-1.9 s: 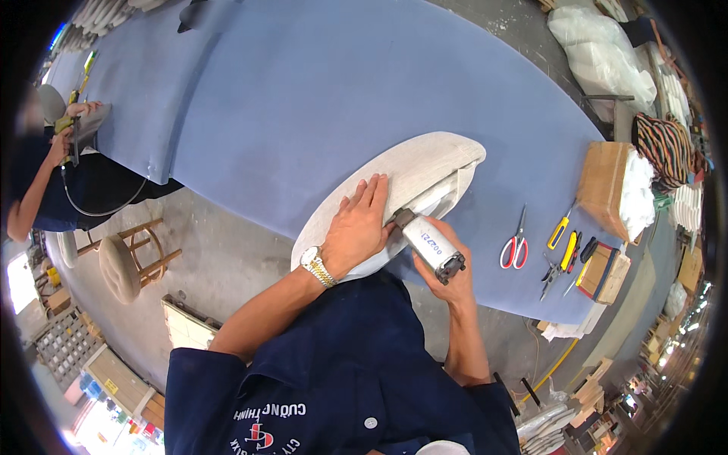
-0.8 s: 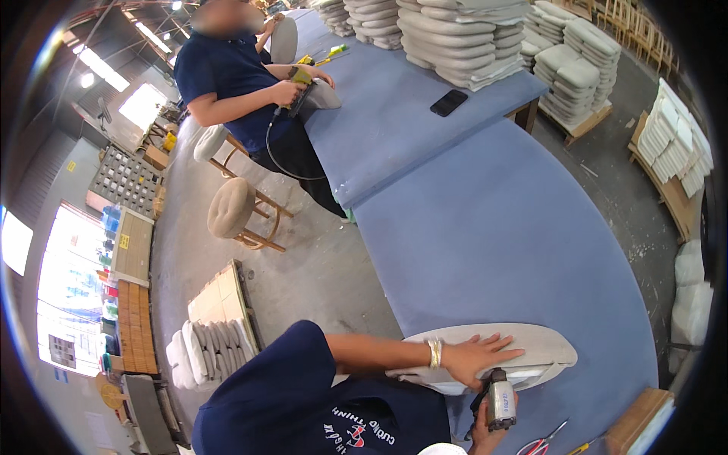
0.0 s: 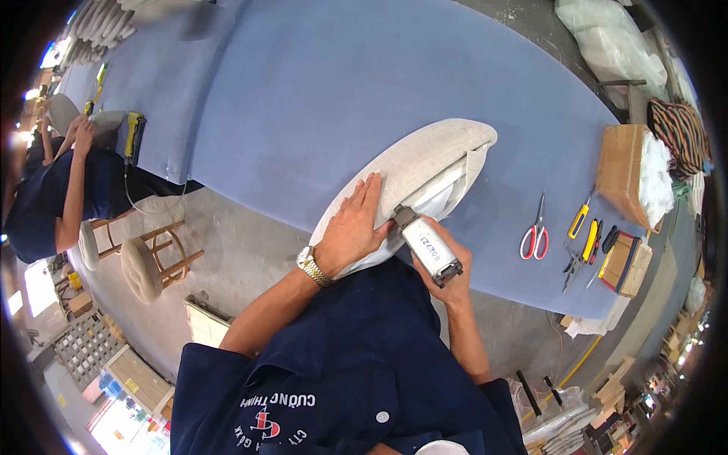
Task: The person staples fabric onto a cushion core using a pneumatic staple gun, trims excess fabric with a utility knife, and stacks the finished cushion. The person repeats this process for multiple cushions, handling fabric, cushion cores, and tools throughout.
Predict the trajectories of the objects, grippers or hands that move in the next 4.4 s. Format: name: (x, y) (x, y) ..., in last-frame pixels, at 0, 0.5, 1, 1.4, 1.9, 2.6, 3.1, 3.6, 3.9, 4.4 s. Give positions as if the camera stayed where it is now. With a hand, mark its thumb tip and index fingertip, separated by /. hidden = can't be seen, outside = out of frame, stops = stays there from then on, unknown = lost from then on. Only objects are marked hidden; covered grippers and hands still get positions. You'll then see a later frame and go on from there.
silver pneumatic staple gun: (428, 245) (425, 246) (425, 253) (420, 258) (416, 249) (411, 263) (406, 266) (404, 265) (400, 271) (401, 255)
left hand: (385, 225)/(375, 175) (388, 226)/(378, 174) (383, 230)/(380, 175) (383, 230)/(378, 175) (380, 239)/(377, 167) (374, 242)/(363, 188) (372, 240)/(365, 186) (369, 240)/(366, 185) (365, 239)/(367, 185) (365, 257)/(371, 178)
right hand: (414, 254)/(424, 217) (415, 253)/(422, 218) (413, 256)/(420, 222) (410, 263)/(416, 227) (405, 256)/(411, 222) (399, 268)/(406, 232) (394, 271)/(403, 235) (392, 272)/(399, 236) (390, 275)/(398, 239) (387, 264)/(392, 229)

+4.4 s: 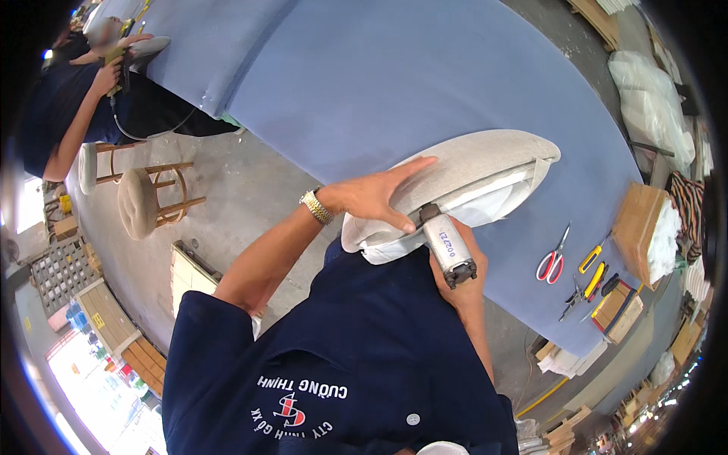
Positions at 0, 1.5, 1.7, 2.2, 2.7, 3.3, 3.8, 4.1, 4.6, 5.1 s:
silver pneumatic staple gun: (447, 245) (439, 253) (437, 248) (427, 250) (421, 259) (413, 265) (412, 256) (406, 267) (402, 276) (396, 253)
left hand: (410, 237)/(432, 162) (406, 223)/(414, 172) (409, 232)/(422, 171) (395, 227)/(397, 171) (395, 229)/(399, 175) (385, 233)/(398, 177) (384, 235)/(386, 175) (381, 236)/(382, 177) (374, 243)/(384, 183) (364, 234)/(374, 174)
right hand: (431, 250)/(446, 216) (422, 259)/(436, 224) (422, 254)/(435, 220) (414, 257)/(430, 222) (409, 261)/(424, 229) (400, 272)/(415, 235) (399, 265)/(418, 228) (394, 273)/(413, 234) (391, 285)/(407, 242) (384, 263)/(399, 224)

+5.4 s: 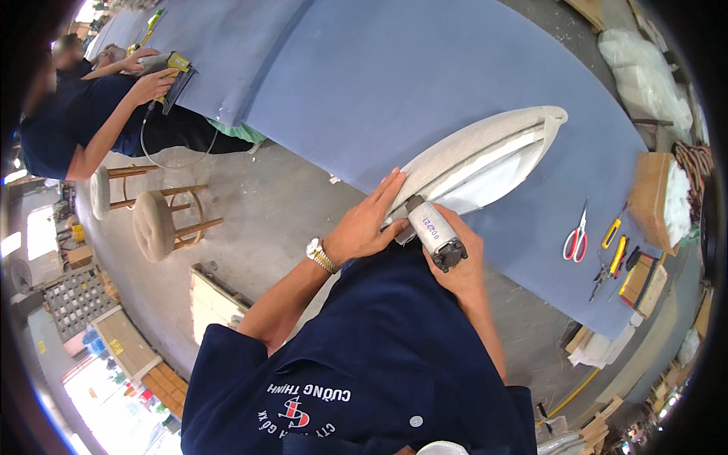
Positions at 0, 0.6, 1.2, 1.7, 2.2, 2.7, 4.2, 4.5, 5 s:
beige fabric-covered cushion: (475, 164) (471, 156) (468, 157) (466, 159) (468, 164) (469, 168) (484, 143) (454, 107) (441, 136)
silver pneumatic staple gun: (435, 232) (432, 231) (423, 228) (428, 236) (425, 238) (434, 249) (534, 204) stops
left hand: (401, 225)/(399, 173) (400, 207)/(404, 170) (397, 215)/(404, 173) (399, 215)/(398, 171) (400, 225)/(399, 174) (402, 229)/(405, 179) (458, 261)/(431, 216) (354, 239)/(238, 236) (406, 216)/(382, 188)
right hand: (423, 243)/(433, 205) (418, 238)/(435, 203) (417, 239)/(425, 200) (421, 244)/(430, 210) (421, 247)/(429, 211) (423, 256)/(434, 221) (499, 127)/(495, 104) (436, 160)/(392, 127) (569, 185)/(575, 172)

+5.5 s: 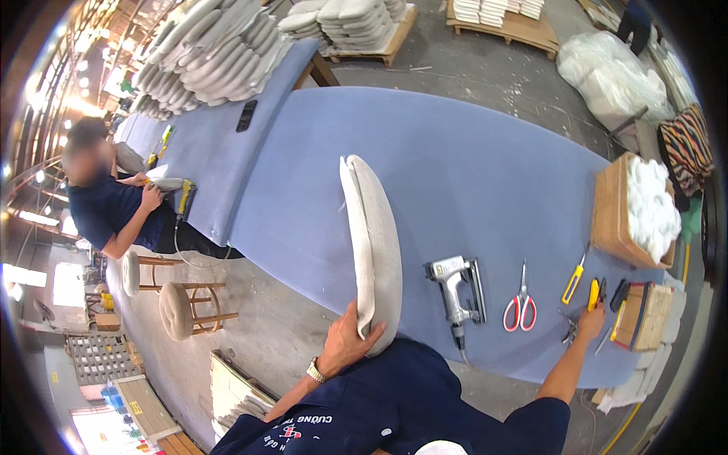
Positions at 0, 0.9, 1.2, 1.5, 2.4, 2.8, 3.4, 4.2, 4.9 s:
beige fabric-covered cushion: (373, 253) (369, 244) (365, 236) (367, 231) (369, 227) (369, 229) (368, 228) (369, 230) (357, 225)
yellow and black utility knife: (594, 295) (440, 188) (372, 162) (356, 162) (348, 165) (350, 168) (348, 173) (355, 174) (362, 194)
left hand: (381, 325)/(360, 295) (356, 184)/(349, 171) (363, 180)/(353, 177) (363, 176)/(361, 181) (366, 172)/(367, 178) (367, 173)/(367, 179) (365, 173)/(364, 179) (365, 174)/(365, 181) (349, 173)/(347, 177)
right hand: (591, 312)/(601, 303) (452, 188)/(447, 179) (391, 170)/(391, 162) (375, 171)/(376, 161) (373, 171)/(372, 164) (376, 173)/(373, 166) (375, 179)/(372, 170) (378, 180)/(375, 173) (378, 200)/(376, 192)

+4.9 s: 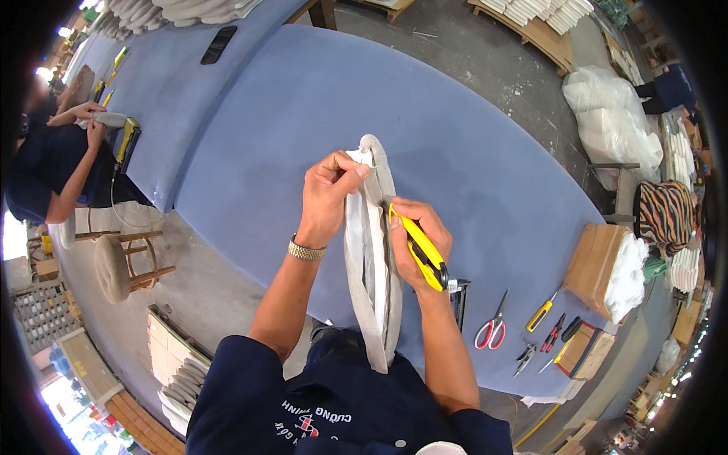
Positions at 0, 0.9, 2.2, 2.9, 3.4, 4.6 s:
beige fabric-covered cushion: (374, 255) (378, 279) (382, 278) (398, 289) (390, 281) (394, 269)
yellow and black utility knife: (420, 248) (419, 331) (426, 343) (435, 354) (427, 360) (428, 371)
narrow strip of pale fabric: hidden (383, 190) (406, 261) (422, 301) (417, 295) (418, 283)
left hand: (364, 169)/(359, 174) (378, 176)/(369, 170) (397, 256)/(387, 263) (380, 353)/(377, 350) (418, 308)/(408, 301) (409, 279)/(400, 284)
right hand: (397, 218)/(399, 209) (403, 307)/(405, 300) (411, 325)/(414, 318) (423, 337)/(427, 331) (411, 339)/(415, 334) (416, 351)/(421, 345)

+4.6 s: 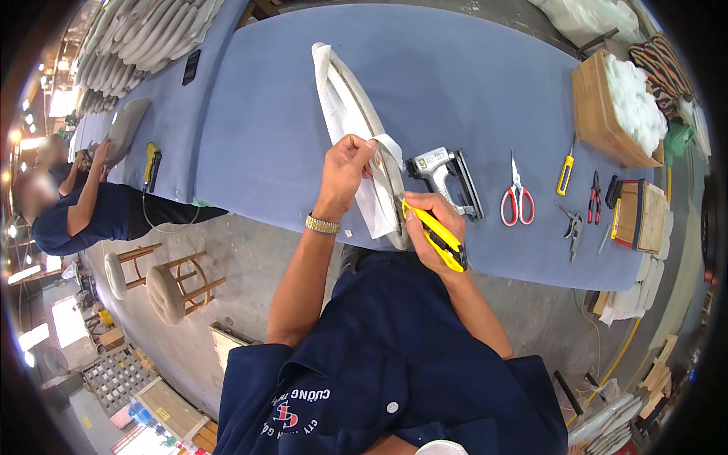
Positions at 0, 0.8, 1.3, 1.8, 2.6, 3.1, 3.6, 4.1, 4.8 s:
beige fabric-covered cushion: (362, 142) (354, 145) (360, 144) (353, 148) (322, 176) stops
yellow and black utility knife: (438, 238) (436, 255) (441, 260) (432, 269) (533, 210) stops
narrow strip of pale fabric: (387, 144) (401, 152) (390, 170) (384, 150) (329, 176) (310, 257) (283, 353) (426, 271) (292, 220)
left hand: (375, 142)/(372, 152) (404, 169)/(391, 173) (401, 140)/(393, 154) (383, 134)/(379, 149) (318, 225)/(321, 227) (307, 269)/(303, 268) (279, 367)/(277, 364) (330, 370)/(321, 363) (271, 347)/(261, 339)
right hand: (411, 212)/(412, 203) (409, 232)/(409, 223) (414, 234)/(415, 225) (406, 246)/(405, 237) (534, 203)/(551, 186) (329, 271)/(316, 267) (295, 351)/(293, 351) (432, 285)/(433, 277) (300, 242)/(302, 225)

